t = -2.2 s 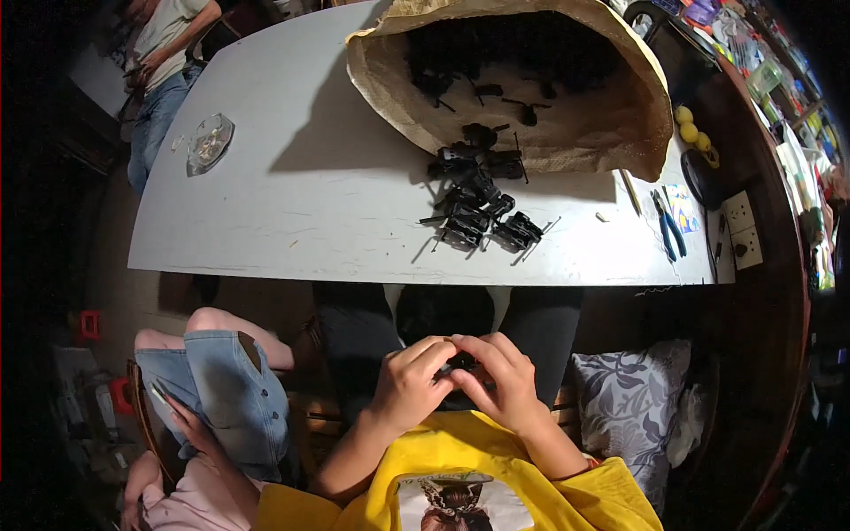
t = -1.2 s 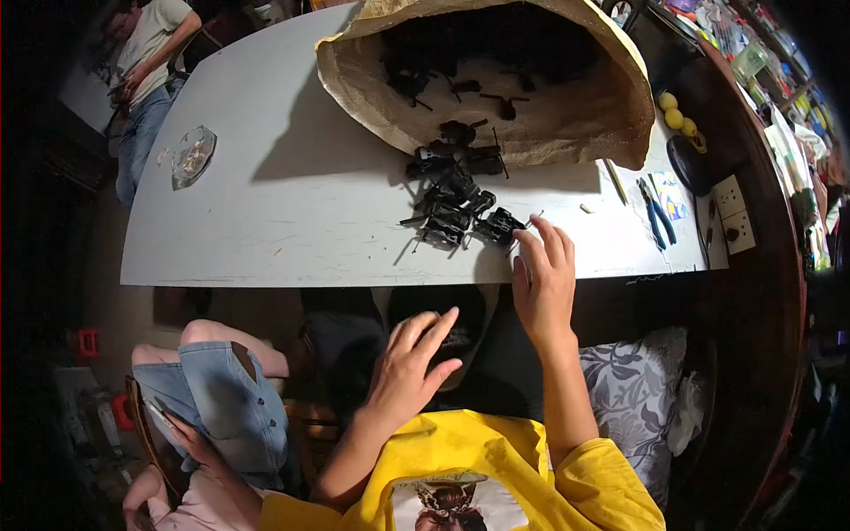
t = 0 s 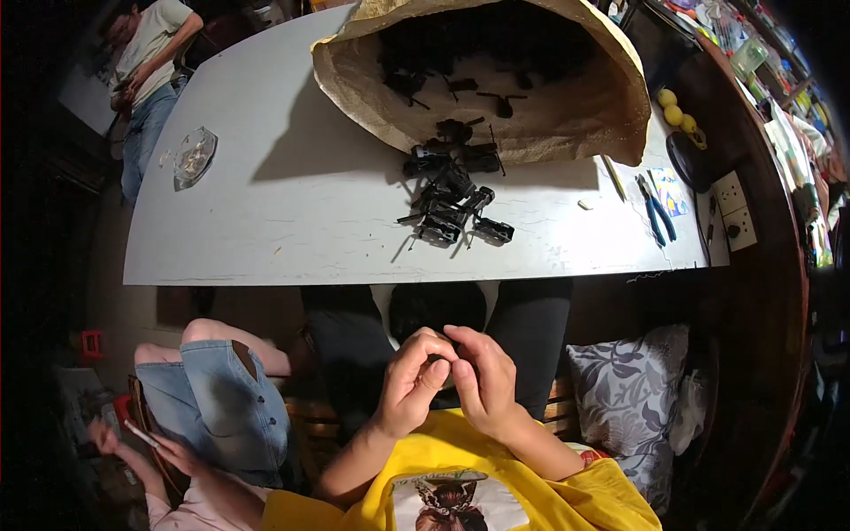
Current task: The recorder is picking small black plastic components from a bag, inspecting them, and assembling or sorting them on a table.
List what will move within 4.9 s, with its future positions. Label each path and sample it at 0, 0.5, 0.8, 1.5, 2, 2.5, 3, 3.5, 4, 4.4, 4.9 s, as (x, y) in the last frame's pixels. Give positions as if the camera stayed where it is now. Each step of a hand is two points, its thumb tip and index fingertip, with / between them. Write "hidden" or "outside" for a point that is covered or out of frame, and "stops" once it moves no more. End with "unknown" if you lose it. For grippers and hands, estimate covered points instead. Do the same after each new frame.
small black plastic component: (448, 369) (469, 345) (463, 345) (448, 355) (426, 349) (409, 335) (420, 361) hidden hidden hidden hidden
small black plastic component: (493, 231) (493, 231) (493, 231) (493, 231) (490, 232) (524, 261) (454, 358) (437, 341) (455, 342) (478, 339) (473, 346)
left hand: (448, 363)/(448, 357) (451, 358)/(441, 322) (439, 348)/(421, 322) (447, 366)/(440, 353) (414, 333)/(426, 341) (434, 334)/(427, 316) (457, 384)/(434, 369) (456, 352)/(439, 340) (452, 344)/(440, 345) (480, 366)/(476, 322) (467, 355)/(462, 338)
right hand: (455, 355)/(454, 328) (479, 330)/(474, 343) (466, 346)/(469, 346) (455, 365)/(459, 355) (504, 251)/(508, 233) (535, 265)/(527, 260) (467, 350)/(466, 338) (458, 345)/(453, 333) (461, 351)/(458, 342) (498, 318)/(484, 322) (476, 347)/(478, 333)

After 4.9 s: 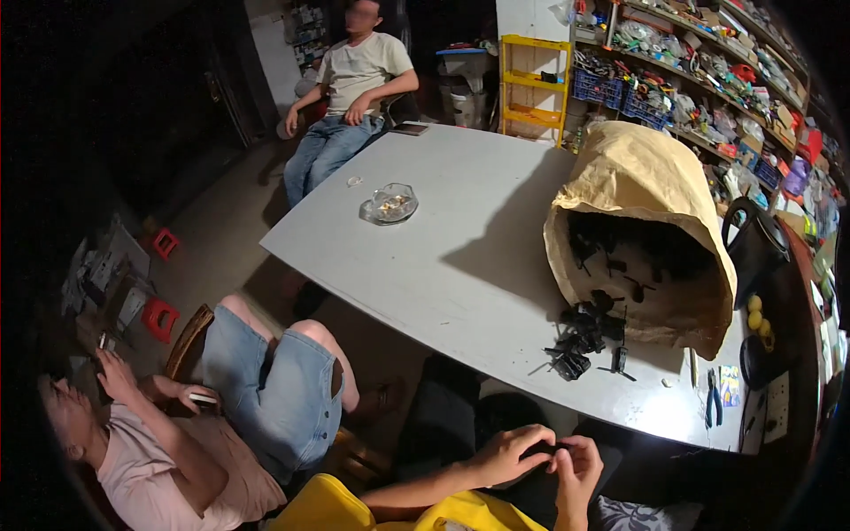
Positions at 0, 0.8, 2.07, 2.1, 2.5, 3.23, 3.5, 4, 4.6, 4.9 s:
small black plastic component: (619, 360) (629, 369) (538, 444) (540, 444) (548, 463) (534, 446) hidden hidden hidden hidden
small black plastic component: (567, 369) (567, 369) (567, 369) (567, 369) (567, 369) (567, 369) (573, 364) (631, 373) (549, 434) (534, 431)
left hand: (547, 455)/(551, 441) (540, 441)/(530, 455) (554, 453)/(550, 446) (554, 455)/(554, 444) (550, 474)/(567, 449) (534, 442)/(535, 445) (539, 453)/(552, 428) (529, 419)/(539, 400) (543, 445)/(538, 430) (528, 437)/(526, 421)
right hand: (558, 451)/(563, 442) (629, 377)/(635, 366) (566, 446)/(565, 441) (571, 445)/(568, 440) (566, 444)/(551, 448) (555, 433)/(556, 430) (573, 381)/(583, 366) (632, 385)/(627, 377) (551, 443)/(549, 426) (537, 439)/(541, 422)

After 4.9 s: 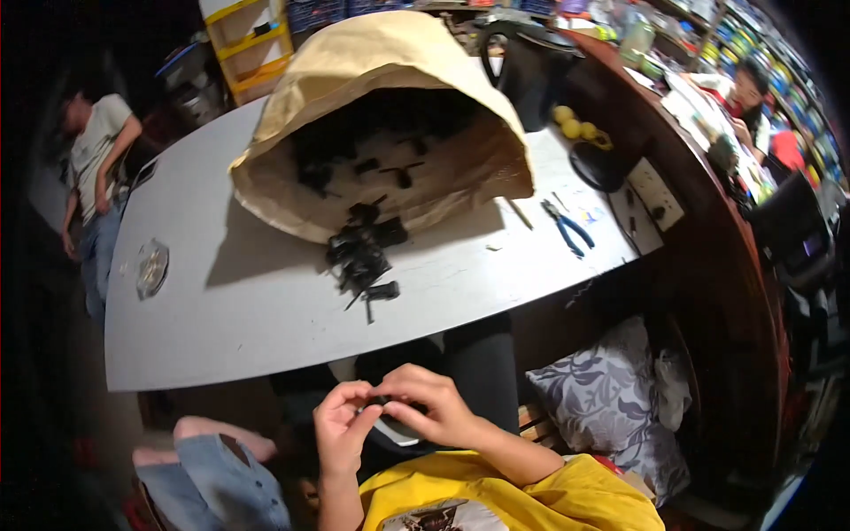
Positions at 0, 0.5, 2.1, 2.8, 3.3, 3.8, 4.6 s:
small black plastic component: (379, 402) (393, 412) (387, 413) (328, 328) (333, 328) (333, 330) (326, 327)
left hand: (383, 407)/(370, 392) (387, 408)/(372, 411) (392, 408)/(395, 408) (315, 306)/(314, 321) (323, 309)/(320, 319) stops
right hand: (389, 407)/(377, 390) (396, 415)/(391, 393) (399, 341)/(396, 325) (563, 98)/(575, 62) (574, 68)/(572, 54) (577, 69)/(575, 60) (391, 304)/(381, 286)

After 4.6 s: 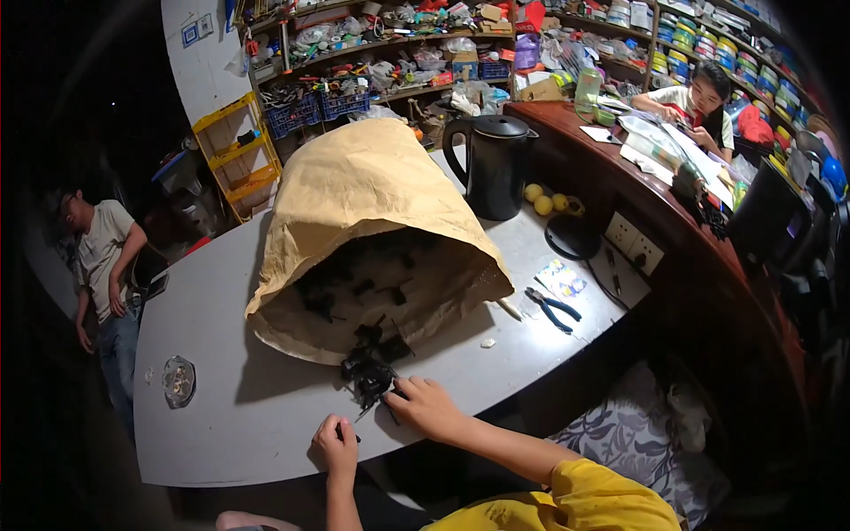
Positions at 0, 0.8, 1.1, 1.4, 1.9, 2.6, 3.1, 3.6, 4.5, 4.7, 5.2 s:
small black plastic component: (396, 393) (404, 416) (400, 437) (406, 449) (416, 473) (419, 496) (411, 497) (402, 489) (404, 505) (390, 494) (382, 496)
small black plastic component: hidden hidden hidden hidden hidden (394, 386) (394, 386) (394, 386) (441, 370) (421, 407) (405, 482)
left hand: (344, 420)/(341, 430) (412, 414)/(402, 399) (412, 430)/(404, 421) (407, 438)/(410, 437) (428, 473)/(405, 452) (419, 516)/(411, 492) (429, 490)/(418, 486) (415, 479)/(417, 474) (416, 490)/(415, 484) (419, 480)/(407, 475) (428, 491)/(399, 487)
right hand: (402, 408)/(391, 395) (420, 392)/(412, 394) (411, 422)/(405, 435) (414, 440)/(421, 443) (419, 464)/(426, 460) (437, 485)/(424, 483) (431, 493)/(422, 481) (426, 418)/(422, 415) (446, 358)/(444, 336) (426, 403)/(424, 389) (416, 473)/(411, 464)

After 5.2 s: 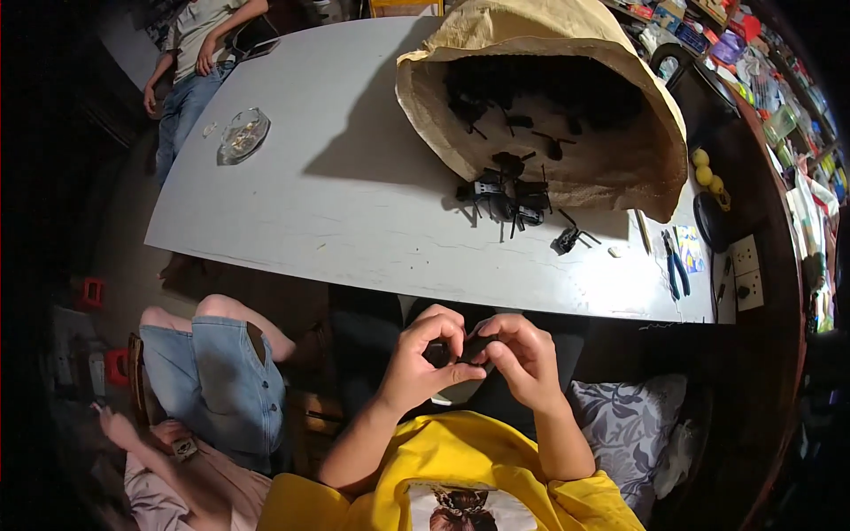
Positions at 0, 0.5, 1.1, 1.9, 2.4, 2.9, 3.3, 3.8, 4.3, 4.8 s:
small black plastic component: (477, 349) (458, 356) (487, 380) (472, 363) (477, 368) hidden hidden hidden hidden hidden
small black plastic component: (567, 240) (567, 240) (567, 240) (567, 240) (567, 240) (562, 244) (489, 361) (470, 376) (473, 376) (471, 369)
left hand: (486, 372)/(456, 351) (481, 364)/(469, 357) (498, 389)/(505, 350) (469, 375)/(471, 350) (474, 376)/(474, 368) (475, 368)/(482, 332) (462, 349)/(464, 331) (467, 397)/(463, 371) (477, 391)/(468, 370) (475, 373)/(468, 367)
right hand: (486, 345)/(486, 330) (487, 360)/(488, 352) (504, 346)/(489, 355) (494, 355)/(496, 347) (485, 369)/(481, 359) (561, 254)/(567, 236) (506, 364)/(506, 353) (497, 370)/(486, 364) (487, 374)/(481, 366) (480, 376)/(486, 369)

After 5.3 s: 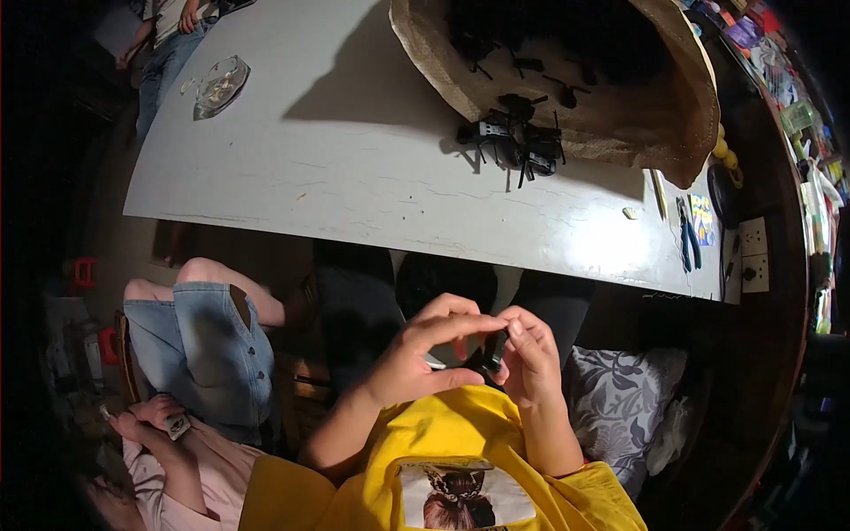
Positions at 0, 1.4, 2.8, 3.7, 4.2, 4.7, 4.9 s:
small black plastic component: (495, 348) (440, 368) hidden hidden hidden hidden hidden
small black plastic component: (541, 163) (536, 175) (472, 352) hidden hidden hidden hidden
left hand: (483, 378)/(495, 332) (442, 325)/(443, 345) (482, 341)/(490, 339) (415, 334)/(413, 315) (525, 410)/(555, 368) (514, 442)/(579, 402) (520, 441)/(589, 416)
right hand: (518, 321)/(494, 330) (539, 186)/(540, 161) (486, 341)/(495, 346) (728, 475)/(695, 484) (749, 457)/(725, 468) (766, 452)/(746, 468) (770, 449)/(752, 467)

